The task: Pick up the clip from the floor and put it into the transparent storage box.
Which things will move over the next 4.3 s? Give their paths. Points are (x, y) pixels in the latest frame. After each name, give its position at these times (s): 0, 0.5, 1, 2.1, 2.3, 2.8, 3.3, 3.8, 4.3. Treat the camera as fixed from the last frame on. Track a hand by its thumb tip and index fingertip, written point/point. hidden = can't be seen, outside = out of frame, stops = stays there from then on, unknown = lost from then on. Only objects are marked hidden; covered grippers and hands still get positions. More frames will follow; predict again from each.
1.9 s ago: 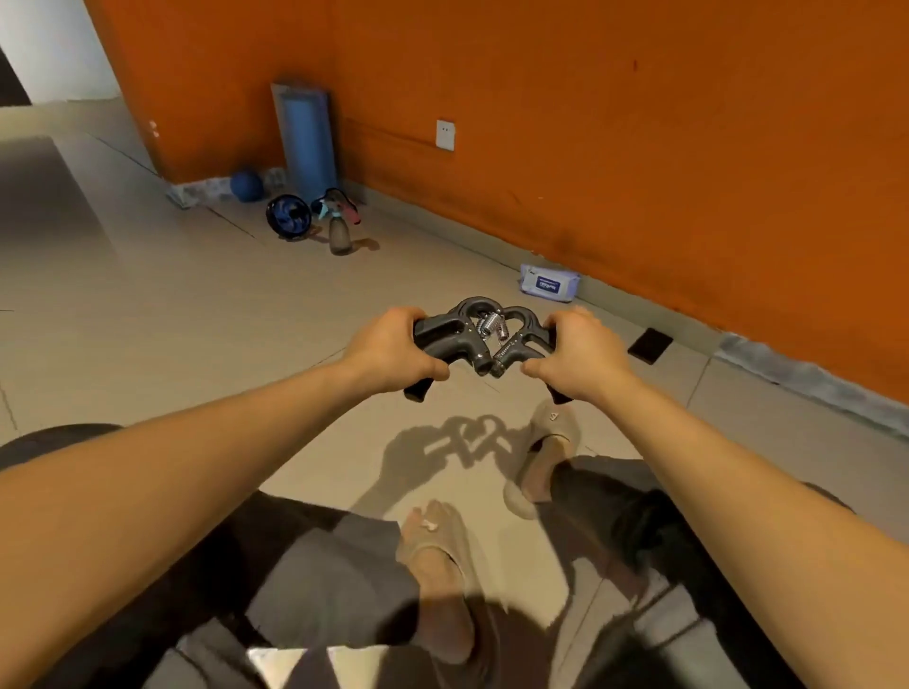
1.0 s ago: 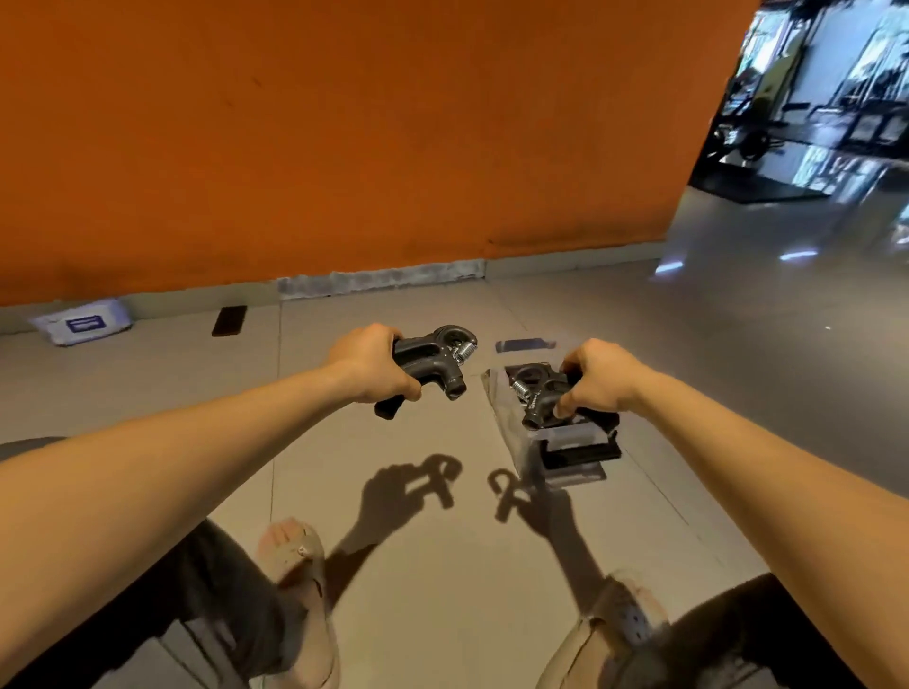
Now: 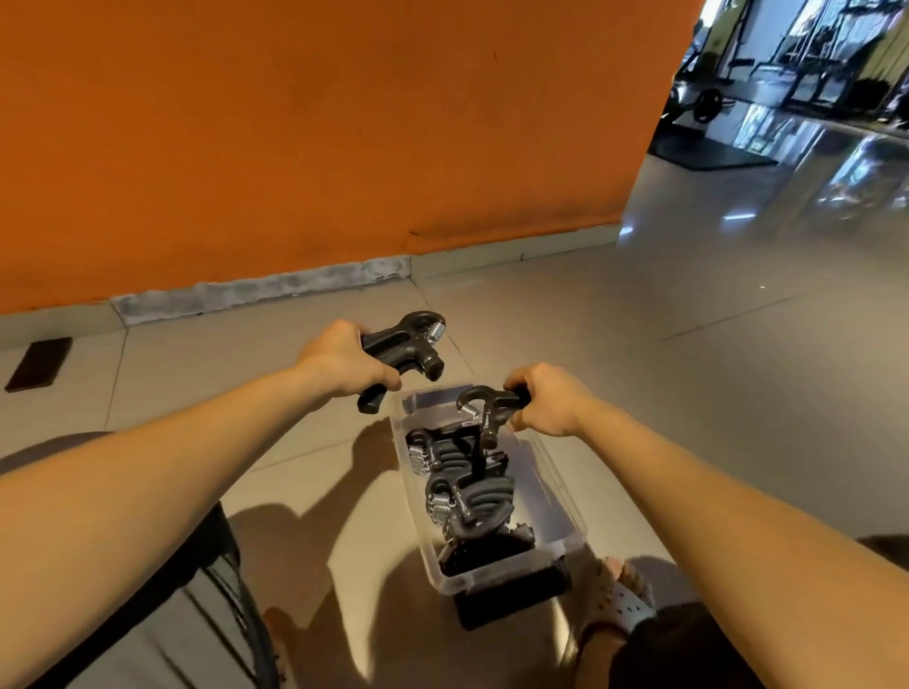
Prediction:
black hand grip clip: (493, 406) (456, 412) (431, 438) (465, 416) stops
black hand grip clip: hidden hidden hidden (428, 379) (424, 378) (428, 373) (450, 393) (469, 475) (490, 514)
black hand grip clip: (405, 347) (390, 341) (390, 356) (424, 366) (419, 360) (412, 355) (393, 354) (393, 407) (395, 440)
left hand: (403, 388)/(384, 360) (390, 375)/(370, 354) (395, 389)/(372, 369) (425, 406)/(412, 375) (422, 399)/(401, 373) (435, 392)/(398, 379) (410, 390)/(378, 374) (408, 443)/(375, 422) (409, 476)/(374, 459)
right hand: (510, 426)/(504, 399) (469, 424)/(460, 405) (442, 443)/(433, 415) (445, 341)/(434, 354) (451, 339)/(430, 359) (443, 368)/(433, 366) (459, 364)/(449, 364) (445, 458)/(451, 461) (459, 509)/(444, 506)

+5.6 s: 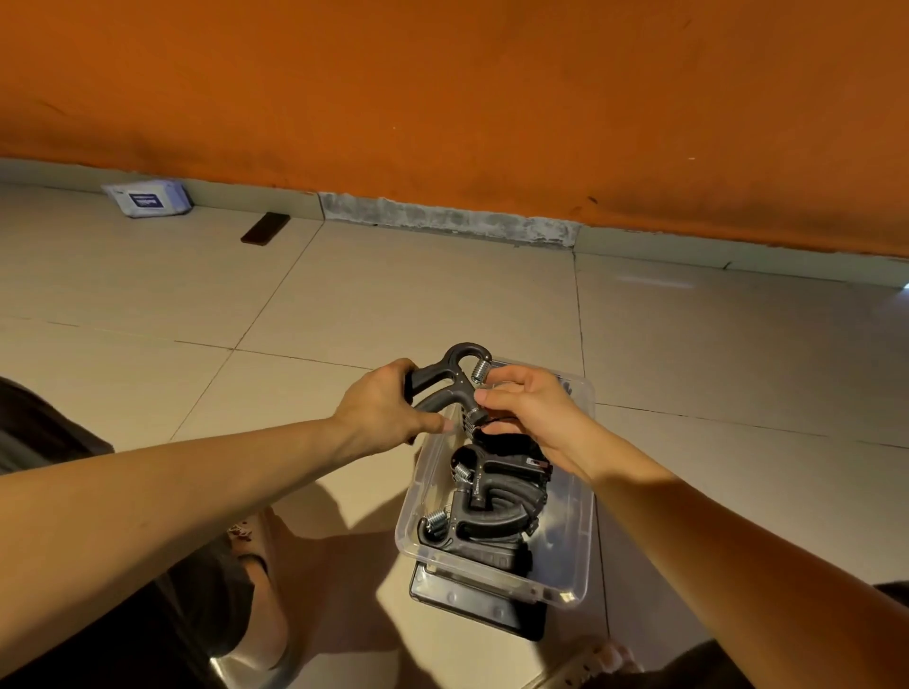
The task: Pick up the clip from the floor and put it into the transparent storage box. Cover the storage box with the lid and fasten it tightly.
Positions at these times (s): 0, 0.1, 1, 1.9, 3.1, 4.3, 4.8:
black hand grip clip: (447, 382) (452, 383) (487, 416) (490, 381) (491, 470) hidden hidden
left hand: (457, 426)/(422, 393) (461, 431)/(429, 395) (455, 402)/(463, 373) (449, 346)/(459, 358) (426, 463)/(434, 408) outside outside
right hand: (474, 398)/(479, 379) (478, 401)/(482, 377) (503, 375)/(496, 367) (503, 403)/(506, 342) (503, 486)/(518, 436) outside outside

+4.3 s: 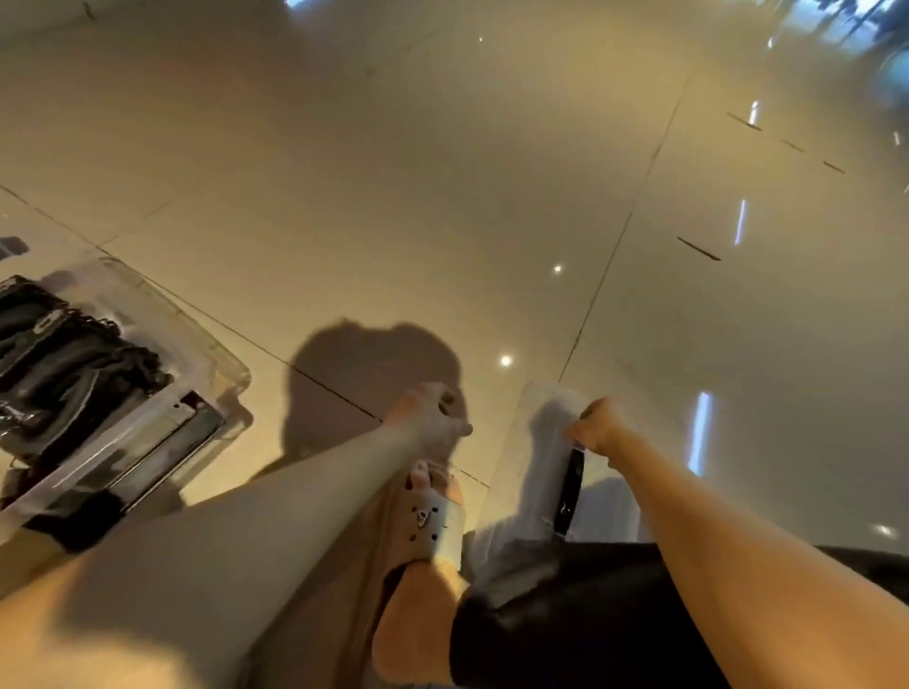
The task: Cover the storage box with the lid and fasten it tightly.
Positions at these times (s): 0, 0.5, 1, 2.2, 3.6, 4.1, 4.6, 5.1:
transparent storage box: (99, 398) (99, 398) (99, 398) (99, 398) (100, 377) (92, 375) (101, 355) (89, 319)
transparent lid with black handle: (561, 486) (564, 477) (457, 270) (16, 366) (32, 342) (26, 341) (39, 317) (28, 274)
left hand: (471, 424)/(454, 398) (517, 462)/(499, 443) (379, 294)/(357, 244) outside outside outside outside outside
right hand: (572, 435)/(584, 438) (562, 476)/(570, 476) (449, 251)/(467, 249) outside (72, 232)/(139, 230) (91, 227)/(116, 227) (160, 231)/(175, 231) (122, 190)/(136, 192)

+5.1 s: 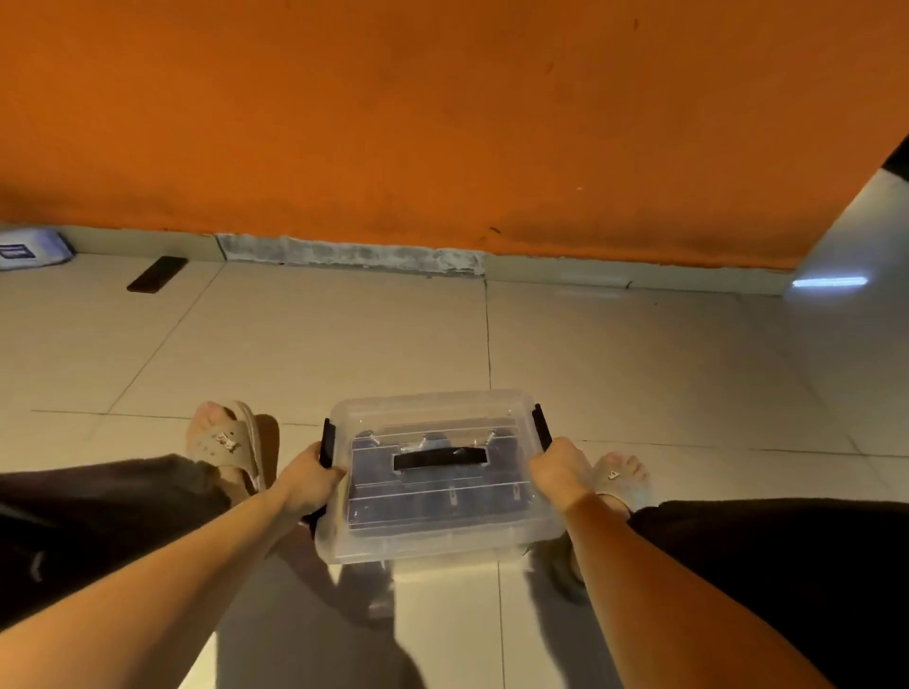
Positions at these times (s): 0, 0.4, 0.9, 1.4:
transparent storage box: (439, 494) (433, 436) (425, 299) (426, 268)
transparent lid with black handle: (439, 467) (436, 382) (429, 266) (428, 250)
left hand: (343, 467)/(333, 453) (351, 374)/(342, 361) (361, 263)/(359, 253) (370, 250)/(368, 237)
right hand: (534, 456)/(541, 460) (527, 381)/(532, 383) (501, 269)/(503, 267) (490, 260)/(493, 254)

